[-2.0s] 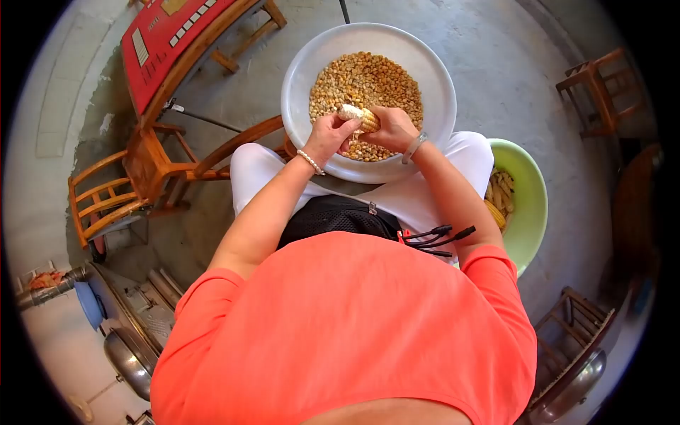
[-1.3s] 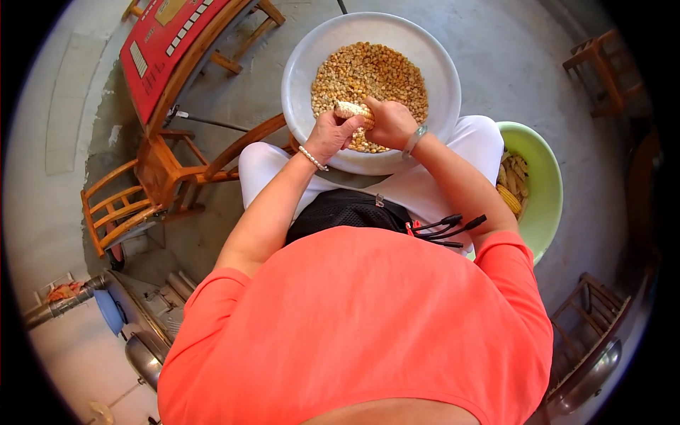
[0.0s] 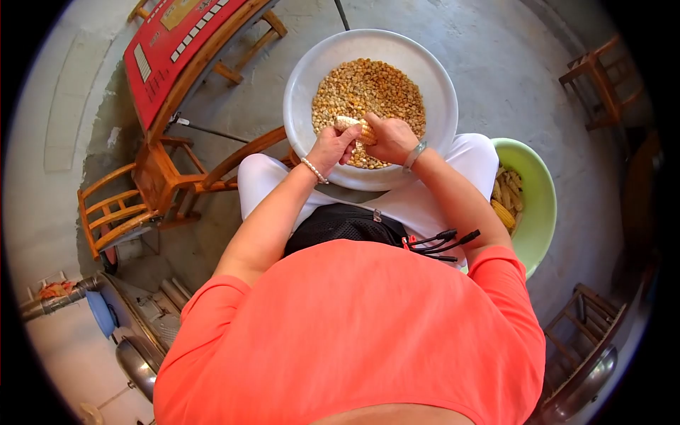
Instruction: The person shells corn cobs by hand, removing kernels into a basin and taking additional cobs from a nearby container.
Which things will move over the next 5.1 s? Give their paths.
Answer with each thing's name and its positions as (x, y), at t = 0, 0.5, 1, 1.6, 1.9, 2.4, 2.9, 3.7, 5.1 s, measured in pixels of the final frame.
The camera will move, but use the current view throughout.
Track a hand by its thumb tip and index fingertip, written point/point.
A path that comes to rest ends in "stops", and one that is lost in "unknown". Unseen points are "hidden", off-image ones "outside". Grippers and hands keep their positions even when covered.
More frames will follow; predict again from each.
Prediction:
partly shelled corn cob: (356, 129) (356, 129) (355, 126) (358, 128) (356, 129) (354, 126) (360, 124) (362, 122) (375, 120)
left hand: (360, 126)/(354, 142) (357, 129)/(352, 144) (358, 127)/(356, 141) (357, 131)/(356, 139) (353, 133)/(352, 141) (347, 131)/(352, 135) (354, 125)/(355, 129) (357, 130)/(356, 135) (318, 142)/(315, 135)
right hand: (371, 142)/(372, 126) (368, 147)/(367, 130) (367, 137)/(359, 115) (365, 143)/(363, 120) (365, 142)/(363, 121) (365, 142)/(368, 127) (360, 149)/(361, 135) (365, 141)/(370, 121) (447, 112)/(449, 101)

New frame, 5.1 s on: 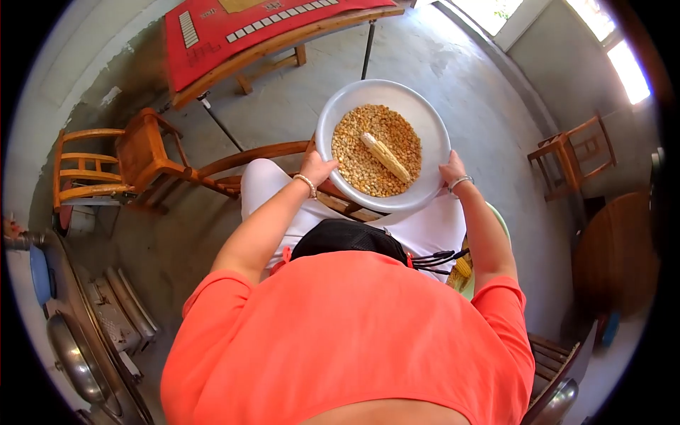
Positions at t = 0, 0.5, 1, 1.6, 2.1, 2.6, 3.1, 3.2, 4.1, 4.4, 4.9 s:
green basin of cobs and husks: (467, 260) (467, 260) (467, 260) (477, 271) (489, 281) stops
left hand: (335, 162)/(332, 157) (334, 157)/(332, 163) (317, 152)/(312, 158) (321, 161)/(316, 163) (351, 195)/(351, 178) (431, 256)/(436, 247) (433, 247)/(433, 241) (440, 241)/(440, 236) (296, 199)/(290, 188) (257, 265)/(241, 245) (243, 279)/(235, 269)
right hand: (442, 164)/(445, 155) (489, 180)/(488, 173) (434, 322)/(427, 331) (449, 321)/(446, 319) (483, 271)/(484, 261) (469, 269)/(470, 263) (472, 260)/(469, 256) (472, 262)/(469, 256) (506, 199)/(500, 188) (320, 239)/(297, 218) (288, 265)/(276, 255)

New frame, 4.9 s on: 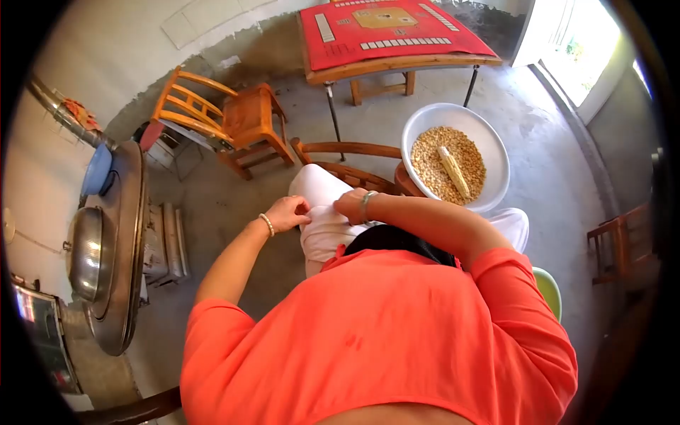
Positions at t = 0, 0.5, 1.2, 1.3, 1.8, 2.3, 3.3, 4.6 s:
partly shelled corn cob: (454, 171) (454, 171) (454, 171) (454, 171) (449, 165) (467, 151) (450, 165) (452, 162)
left hand: (309, 220)/(306, 210) (306, 216)/(303, 216) (302, 239)/(303, 236) (312, 221)/(314, 217) (416, 167)/(417, 158) (433, 162)/(431, 163) (454, 159)/(445, 168) (448, 159)/(447, 161)
right hand: (353, 221)/(345, 212) (351, 218)/(346, 212) (422, 173)/(416, 171) (461, 161)/(458, 161) (451, 181)/(460, 168) (463, 164)/(462, 160) (457, 185)/(454, 177) (457, 179)/(457, 169)

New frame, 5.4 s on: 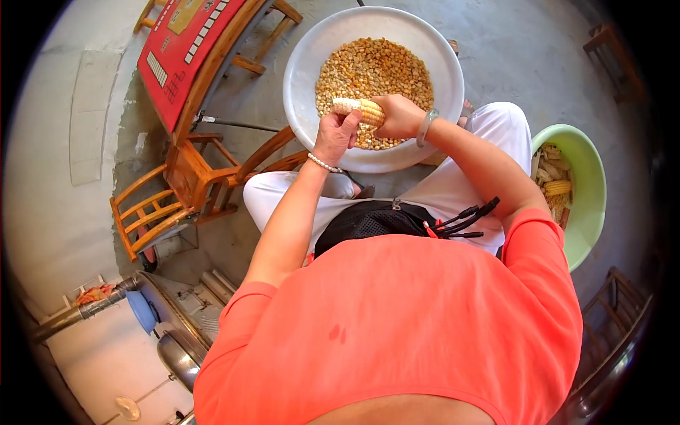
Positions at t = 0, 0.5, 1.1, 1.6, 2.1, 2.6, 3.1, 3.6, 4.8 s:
left hand: (358, 110)/(358, 123) (348, 111)/(357, 121) (359, 107)/(361, 112) (362, 106)/(359, 120) (359, 111)/(359, 124) (350, 109)/(356, 112) (358, 106)/(359, 114) (363, 108)/(362, 121) (359, 111)/(363, 109)
right hand: (379, 132)/(374, 117) (382, 138)/(380, 129) (388, 112)/(385, 102) (385, 120)/(382, 108) (384, 126)/(377, 112) (371, 130)/(372, 117) (383, 122)/(384, 107) stops

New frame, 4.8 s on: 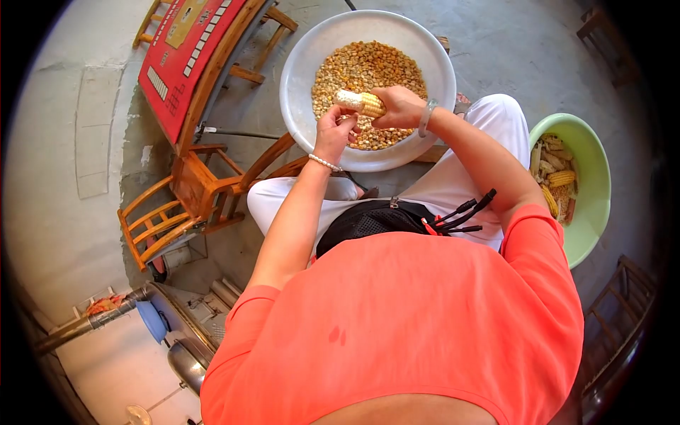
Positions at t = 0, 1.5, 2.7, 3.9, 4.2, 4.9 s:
left hand: (353, 113)/(357, 110) (352, 113)/(355, 120) (357, 110)/(356, 123) (353, 112)/(357, 120) (349, 111)/(353, 112) (361, 111)/(357, 125)

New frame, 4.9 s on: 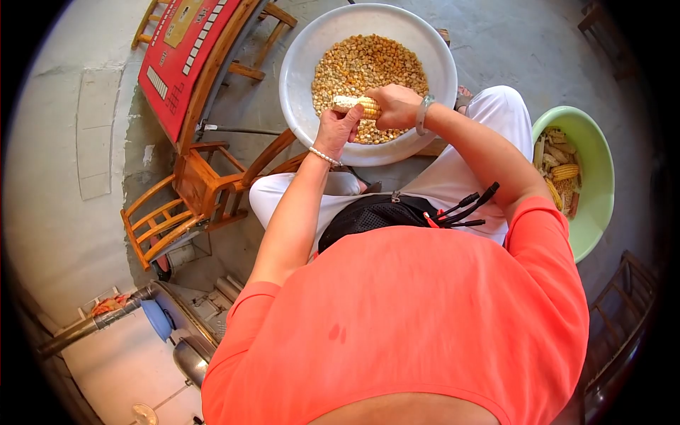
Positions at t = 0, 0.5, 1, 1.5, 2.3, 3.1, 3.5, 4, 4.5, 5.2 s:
left hand: (361, 105)/(358, 119) (356, 106)/(358, 117) (357, 106)/(359, 119) (353, 108)/(352, 104) (357, 103)/(356, 114) (353, 103)/(356, 109) (360, 103)/(359, 116) (355, 106)/(357, 117) (353, 108)/(356, 109) (349, 101)/(350, 106)

